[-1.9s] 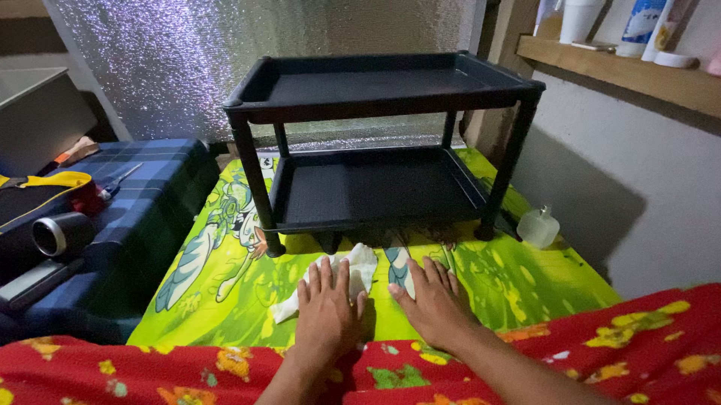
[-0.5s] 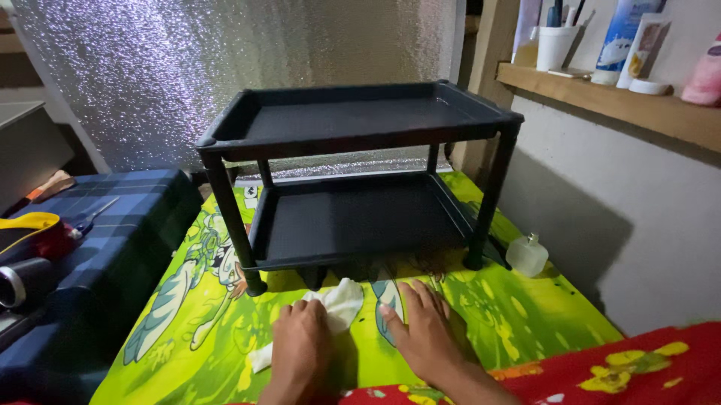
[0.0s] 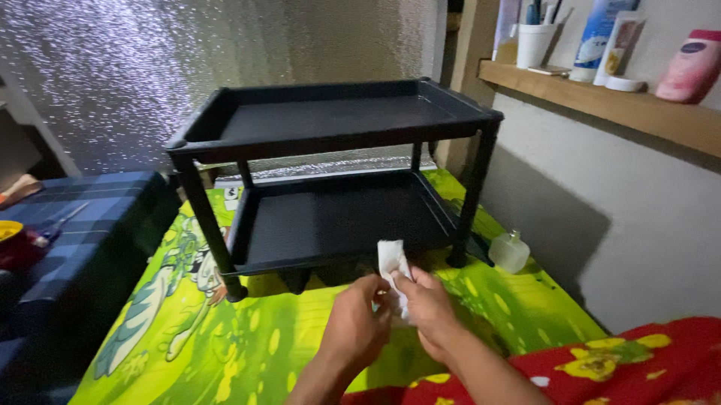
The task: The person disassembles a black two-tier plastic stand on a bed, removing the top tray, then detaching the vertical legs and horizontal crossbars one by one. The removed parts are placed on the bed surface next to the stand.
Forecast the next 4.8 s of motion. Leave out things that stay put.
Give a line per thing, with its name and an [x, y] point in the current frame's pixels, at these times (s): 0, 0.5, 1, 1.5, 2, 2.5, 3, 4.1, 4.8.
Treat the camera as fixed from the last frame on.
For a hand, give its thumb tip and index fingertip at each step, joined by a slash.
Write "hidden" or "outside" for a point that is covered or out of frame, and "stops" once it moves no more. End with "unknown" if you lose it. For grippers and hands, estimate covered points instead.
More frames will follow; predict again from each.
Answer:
black two-tier plastic stand: [336, 180] [336, 180] [336, 180] [336, 180] [336, 180] [340, 173] [332, 160] [339, 184] [333, 186]
crumpled white tissue: [393, 270] [461, 282] [411, 282] [348, 264] [300, 186] [306, 167] [263, 139] [325, 175] [290, 203]
black plastic foot cap: [456, 258] [456, 258] [456, 258] [456, 258] [456, 258] [461, 261] [453, 271] [421, 314] [423, 314]
black plastic foot cap: [235, 290] [235, 290] [235, 290] [235, 290] hidden hidden hidden [221, 243] [222, 243]
left hand: [389, 304]/[389, 290] [365, 292]/[350, 273] [393, 271]/[384, 269] [343, 278]/[354, 265] [276, 134]/[301, 162] [300, 128]/[306, 143] [258, 99]/[264, 112] [324, 131]/[331, 155] [263, 169]/[292, 192]
right hand: [393, 270]/[383, 269] [479, 282]/[475, 266] [447, 234]/[409, 263] [486, 192]/[465, 218] [501, 97]/[475, 120] [490, 111]/[473, 130] [466, 86]/[456, 104] [445, 147]/[421, 180] [452, 217]/[423, 263]

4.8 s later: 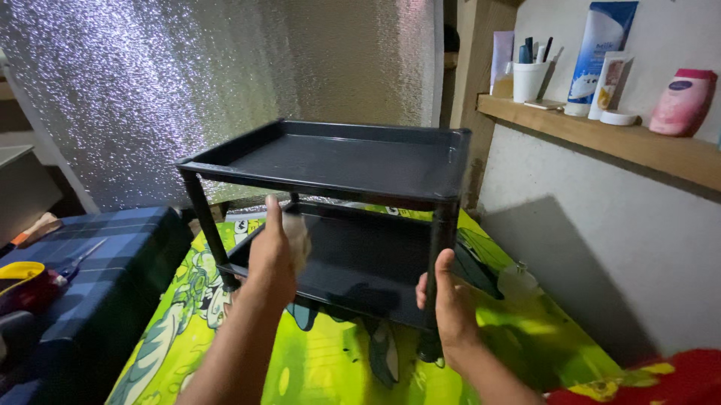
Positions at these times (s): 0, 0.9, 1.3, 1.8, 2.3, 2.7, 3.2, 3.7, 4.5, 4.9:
black two-tier plastic stand: [336, 223] [346, 187] [342, 170] [347, 161] [350, 154] [344, 151] [329, 145] [336, 176] [342, 178] [344, 181]
crumpled white tissue: [295, 239] [290, 255] [284, 237] [292, 224] [284, 218] [287, 213] [257, 176] [281, 183] [351, 202] [294, 191]
black plastic foot cap: [429, 348] [460, 303] [476, 285] [480, 271] [470, 260] [461, 250] [450, 236] [413, 248] [421, 212] [428, 217]
black plastic foot cap: [230, 281] [214, 259] [194, 251] [201, 237] [202, 228] [201, 226] [148, 175] [170, 173] [186, 153] [176, 161]
left hand: [269, 207]/[297, 227] [302, 238]/[294, 246] [304, 222]/[292, 233] [308, 202]/[303, 219] [286, 201]/[290, 215] [295, 198]/[297, 210] [258, 152]/[259, 170] [298, 162]/[295, 193] [345, 170]/[297, 195] [312, 169]/[276, 138]
right hand: [452, 251]/[426, 297] [459, 173]/[454, 206] [450, 181]/[458, 186] [454, 208]/[461, 219] [461, 186]/[461, 217] [457, 181]/[465, 218] [441, 159]/[445, 188] [416, 170]/[419, 194] [420, 165]/[418, 186] [424, 167]/[417, 173]

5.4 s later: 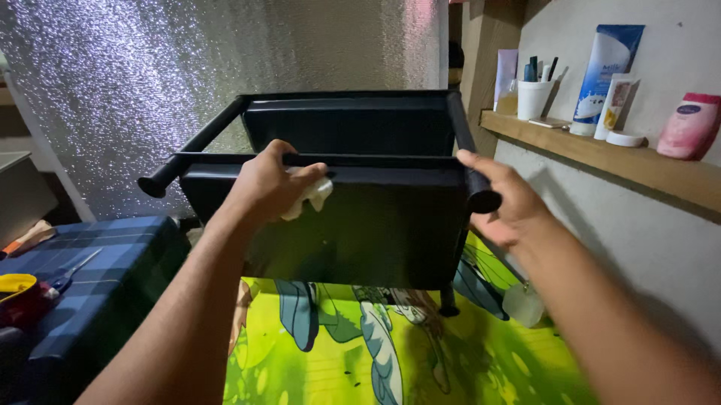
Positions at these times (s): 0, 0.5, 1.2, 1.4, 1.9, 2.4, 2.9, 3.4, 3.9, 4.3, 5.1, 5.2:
black two-tier plastic stand: [336, 194] [332, 224] [336, 232] stops
crumpled white tissue: [313, 196] [327, 208] [339, 207] [384, 202] [416, 214] [416, 211] [417, 213] [423, 241] [335, 304] [227, 363] [211, 385] [211, 384]
black plastic foot cap: [484, 198] [488, 200] [472, 182] hidden hidden hidden hidden [476, 242] hidden hidden [211, 376] [212, 377]
black plastic foot cap: [155, 183] [153, 211] [165, 203] stops
left hand: [322, 170]/[288, 156] [338, 178]/[298, 176] [345, 187]/[309, 166] [395, 182]/[356, 149] [420, 195]/[396, 168] [423, 195]/[398, 167] [423, 196]/[398, 167] [432, 220]/[419, 216] [353, 314]/[337, 318] [239, 363]/[228, 357] [236, 381]/[195, 378] [233, 366]/[181, 370]
right hand: [463, 156]/[443, 156] [479, 157]/[456, 172] [459, 187]/[485, 190] [460, 183]/[493, 180] [459, 182]/[490, 177] [461, 177]/[483, 180] [461, 177]/[478, 191] [459, 249]/[467, 236] [339, 326]/[344, 287] [291, 332]/[313, 302] [290, 360]/[314, 331] [290, 353]/[315, 322]

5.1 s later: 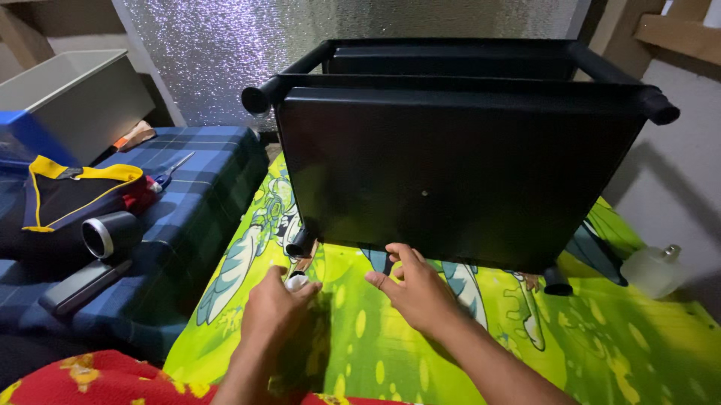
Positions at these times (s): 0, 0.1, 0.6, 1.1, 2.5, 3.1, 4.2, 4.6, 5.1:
black two-tier plastic stand: [445, 155] [445, 155] [445, 155] [437, 147] [535, 127] [529, 132] stops
crumpled white tissue: [296, 282] [297, 281] [295, 201] [283, 126] [392, 113] [412, 204] [332, 236] [319, 239] [350, 184]
frosted spray bottle: [653, 271] [653, 271] [653, 271] [653, 271] [653, 271] [649, 264] [357, 226] [341, 230] [344, 221]
black plastic foot cap: [258, 99] [258, 99] [258, 99] [249, 96] [364, 86] [373, 91] stops
left hand: [318, 283]/[282, 274] [317, 269]/[271, 264] [290, 172]/[257, 174] [274, 76]/[278, 110] [392, 82]/[389, 95] [429, 187]/[410, 204] [345, 236]/[333, 234] [332, 242]/[317, 245] [331, 213]/[283, 219]
right hand: [371, 274]/[393, 252] [372, 268]/[395, 244] [563, 136]/[602, 162] [626, 85]/[606, 113] outside/[720, 67] [625, 267]/[647, 263] [405, 242]/[416, 212] [400, 251]/[414, 224] [414, 201]/[425, 186]

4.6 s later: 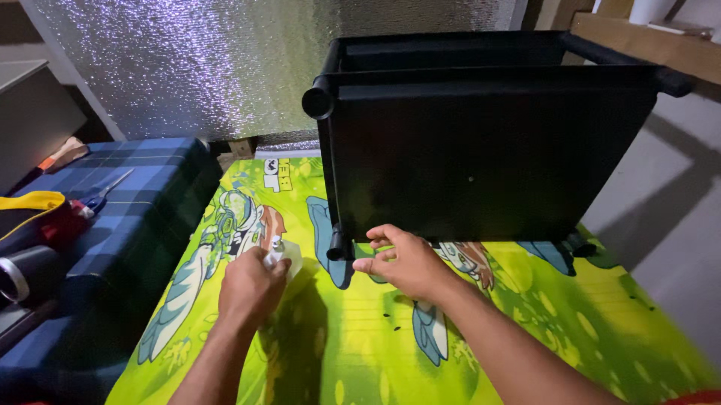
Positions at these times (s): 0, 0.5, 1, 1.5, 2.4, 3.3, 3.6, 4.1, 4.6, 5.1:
black two-tier plastic stand: [479, 144] [479, 144] [479, 144] [479, 144] [479, 144] [479, 144] [479, 144] [479, 144] [467, 140] [457, 132]
crumpled white tissue: [273, 260] [300, 200] [334, 125] [334, 121] hidden [248, 281] [280, 247] [357, 162] [387, 150] [378, 139]
black plastic foot cap: [318, 102] [318, 102] hidden hidden [313, 242] [298, 312] stops
left hand: [286, 262]/[271, 266] [282, 232]/[229, 242] [330, 76]/[304, 111] [322, 82]/[308, 106] [317, 257]/[304, 236] [264, 271]/[254, 276] [302, 228]/[287, 232] [343, 123]/[347, 153] [371, 96]/[382, 147] [366, 87]/[367, 137]
right hand: [358, 267]/[372, 236] [368, 215]/[379, 198] [349, 111]/[340, 68] [354, 133]/[325, 88] [316, 239]/[314, 222] [302, 295]/[317, 263] [449, 168]/[464, 171] [676, 70]/[699, 72] [669, 42]/[635, 60] [640, 45]/[607, 48]

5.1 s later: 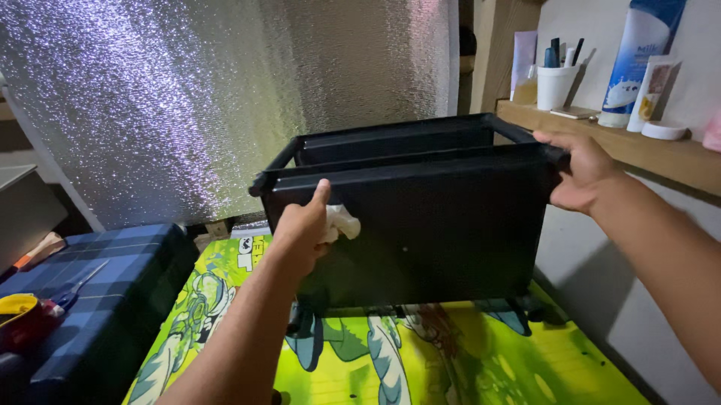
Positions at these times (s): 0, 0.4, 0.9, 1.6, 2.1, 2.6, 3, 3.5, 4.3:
black two-tier plastic stand: [403, 216] [398, 206] [398, 230] [407, 246] [408, 249] [409, 250] [412, 246] [418, 254] [410, 258]
crumpled white tissue: [340, 223] [333, 209] [356, 223] [366, 246] [367, 249] [375, 252] hidden hidden hidden
left hand: [325, 181]/[331, 221] [323, 172]/[318, 198] [350, 182]/[331, 190] [365, 197]/[338, 207] [370, 193]/[336, 210] [391, 192]/[356, 227] [401, 188]/[374, 224] [365, 186]/[348, 210] [349, 199]/[328, 220]
right hand: [540, 135]/[519, 136] [536, 133]/[518, 132] [514, 166]/[512, 172] [445, 206]/[434, 215] [461, 197]/[440, 215] [496, 170]/[487, 182] [486, 166]/[487, 181] [467, 168]/[465, 185] [555, 199]/[563, 221]

